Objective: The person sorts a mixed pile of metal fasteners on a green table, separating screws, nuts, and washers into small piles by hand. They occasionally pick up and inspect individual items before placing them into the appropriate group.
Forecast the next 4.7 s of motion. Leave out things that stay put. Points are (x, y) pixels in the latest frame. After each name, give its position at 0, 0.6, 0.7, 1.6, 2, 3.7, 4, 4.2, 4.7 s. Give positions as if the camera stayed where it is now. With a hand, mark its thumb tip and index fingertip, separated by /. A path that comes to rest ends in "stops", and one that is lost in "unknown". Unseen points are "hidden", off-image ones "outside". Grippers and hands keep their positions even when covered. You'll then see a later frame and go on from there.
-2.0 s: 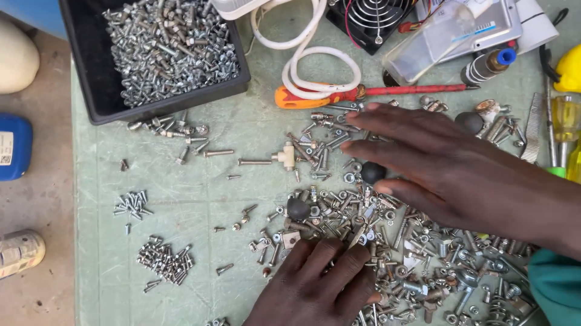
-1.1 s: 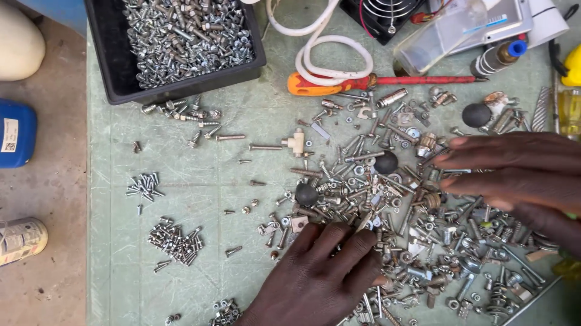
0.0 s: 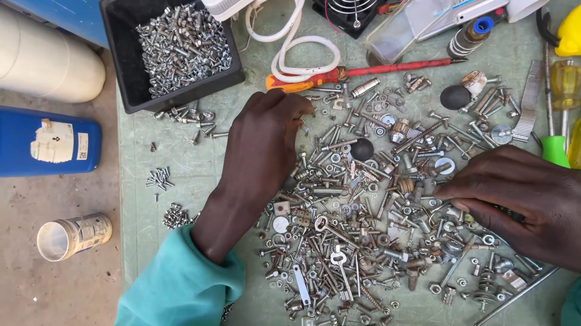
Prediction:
left hand: (288, 128)/(309, 112) (295, 134)/(301, 108) (300, 138)/(302, 106) (354, 236)/(365, 195) (387, 217)/(417, 188) outside/(189, 298) outside/(164, 311) outside outside/(197, 276)
right hand: (455, 204)/(432, 192) (497, 192)/(479, 176) (559, 154)/(542, 129) outside/(575, 120) (565, 153)/(555, 141) unknown

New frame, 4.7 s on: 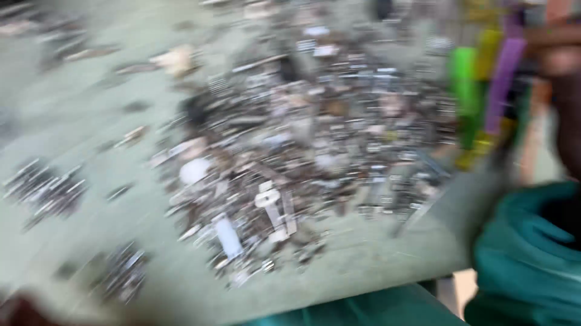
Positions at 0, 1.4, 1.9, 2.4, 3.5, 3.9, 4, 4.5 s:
rusty stack of washers on a bolt: (543, 138) (543, 138) (543, 138) (543, 138) (543, 138) (543, 138) (543, 138) (454, 124)
long screwdriver with clear yellow handle: (476, 151) (476, 151) outside outside stops
left hand: (184, 223)/(202, 177) (499, 163)/(526, 123) (461, 123)/(454, 96) (451, 122)/(451, 93) (457, 126)/(455, 93) (556, 253)/(545, 240) (517, 264)/(526, 250) (422, 197)/(467, 174)
right hand: (552, 55)/(521, 50) outside outside outside (578, 204)/outside outside outside outside/(575, 74)

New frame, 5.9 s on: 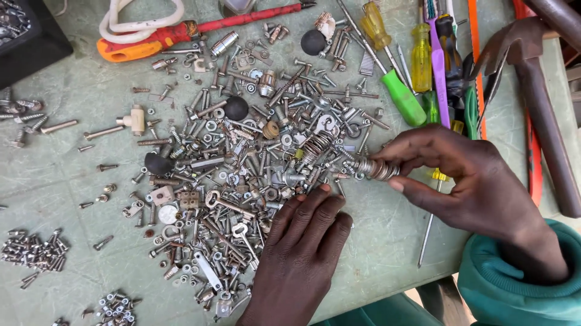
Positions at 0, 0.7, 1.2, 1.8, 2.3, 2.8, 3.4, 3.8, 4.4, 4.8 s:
rusty stack of washers on a bolt: (377, 168) (417, 130) (340, 38) (281, 21) (281, 21) (281, 21) (281, 21) hidden hidden hidden
left hand: (333, 233)/(346, 221) (328, 235)/(346, 219) (327, 239)/(347, 221) (328, 240)/(345, 224) (349, 252)/(360, 243) (345, 252)/(359, 244) (334, 247)/(344, 237) (292, 212)/(307, 206) (277, 187)/(273, 161) (294, 205)/(287, 179)
right hand: (391, 188)/(384, 154) (426, 156)/(434, 143) (364, 62)/(359, 53) (353, 67)/(344, 59) (352, 126)/(334, 104) (319, 95)/(285, 85) (343, 155)/(323, 149) (354, 152)/(336, 140) (346, 171)/(315, 171) (346, 148)/(307, 144)

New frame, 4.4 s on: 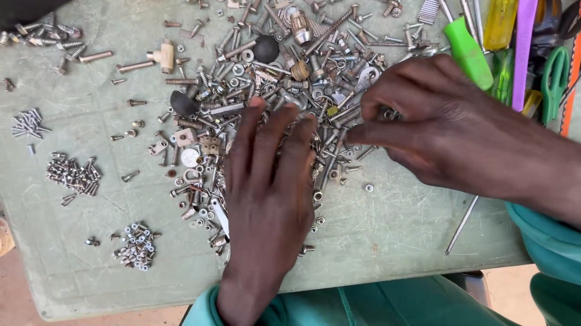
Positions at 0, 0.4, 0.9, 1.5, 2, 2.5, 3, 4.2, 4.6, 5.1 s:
left hand: (311, 150)/(311, 121) (326, 173)/(323, 143) (309, 173)/(297, 140) (348, 222)/(330, 203) (329, 272)/(315, 264) (117, 303)/(118, 296) (219, 288)/(217, 279) (273, 222)/(265, 200) (276, 217)/(256, 184) (306, 222)/(287, 187)
right hand: (390, 145)/(355, 139) (395, 118)/(351, 108) (365, 173)/(340, 167) (356, 214)/(340, 194) (344, 260)/(347, 233) (372, 138)/(362, 125) (351, 208)/(325, 196) (345, 173)/(311, 175) (358, 165)/(325, 182) (373, 174)/(345, 186)

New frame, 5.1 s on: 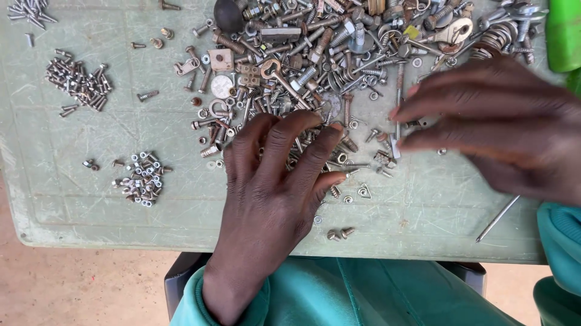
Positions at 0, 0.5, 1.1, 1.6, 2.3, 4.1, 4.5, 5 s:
left hand: (347, 176)/(336, 131) (350, 180)/(341, 149) (370, 148)/(359, 117) (327, 107)/(357, 93) (391, 68)/(374, 81) (109, 216)/(153, 180) (186, 203)/(164, 157) (130, 198)/(120, 162)
right hand: (444, 129)/(402, 141) (454, 115)/(443, 134) (464, 74)/(430, 83) (464, 88)/(441, 95) (425, 131)/(428, 117) (484, 94)/(445, 63) (455, 131)/(423, 102) (354, 168)/(326, 145)

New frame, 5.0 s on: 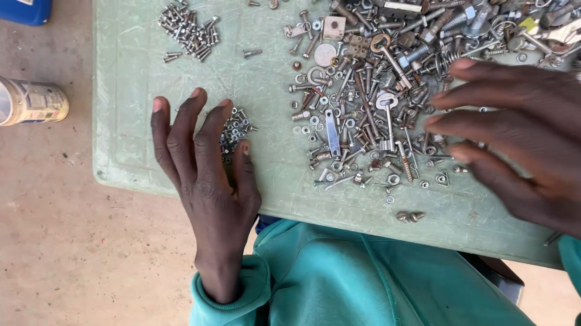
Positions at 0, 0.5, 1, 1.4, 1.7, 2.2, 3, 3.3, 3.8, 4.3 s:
silver skeleton key: (388, 120) (421, 118) hidden hidden hidden hidden hidden hidden hidden hidden
left hand: (235, 141)/(228, 107) (325, 147)/(331, 130) (379, 172)/(366, 151) (353, 143)/(353, 128) (401, 150)/(393, 109) (445, 147)/(442, 80) (407, 137)/(400, 95) (416, 141)/(408, 115) (426, 138)/(416, 117) (440, 246)/(447, 212)
right hand: (457, 145)/(433, 120) (454, 166)/(416, 155) (492, 164)/(478, 134) (453, 174)/(424, 151) (482, 128)/(454, 88) (542, 87)/(493, 54) outside/(537, 84) (565, 97)/(525, 73) outside/(555, 100) (554, 97)/(535, 64)

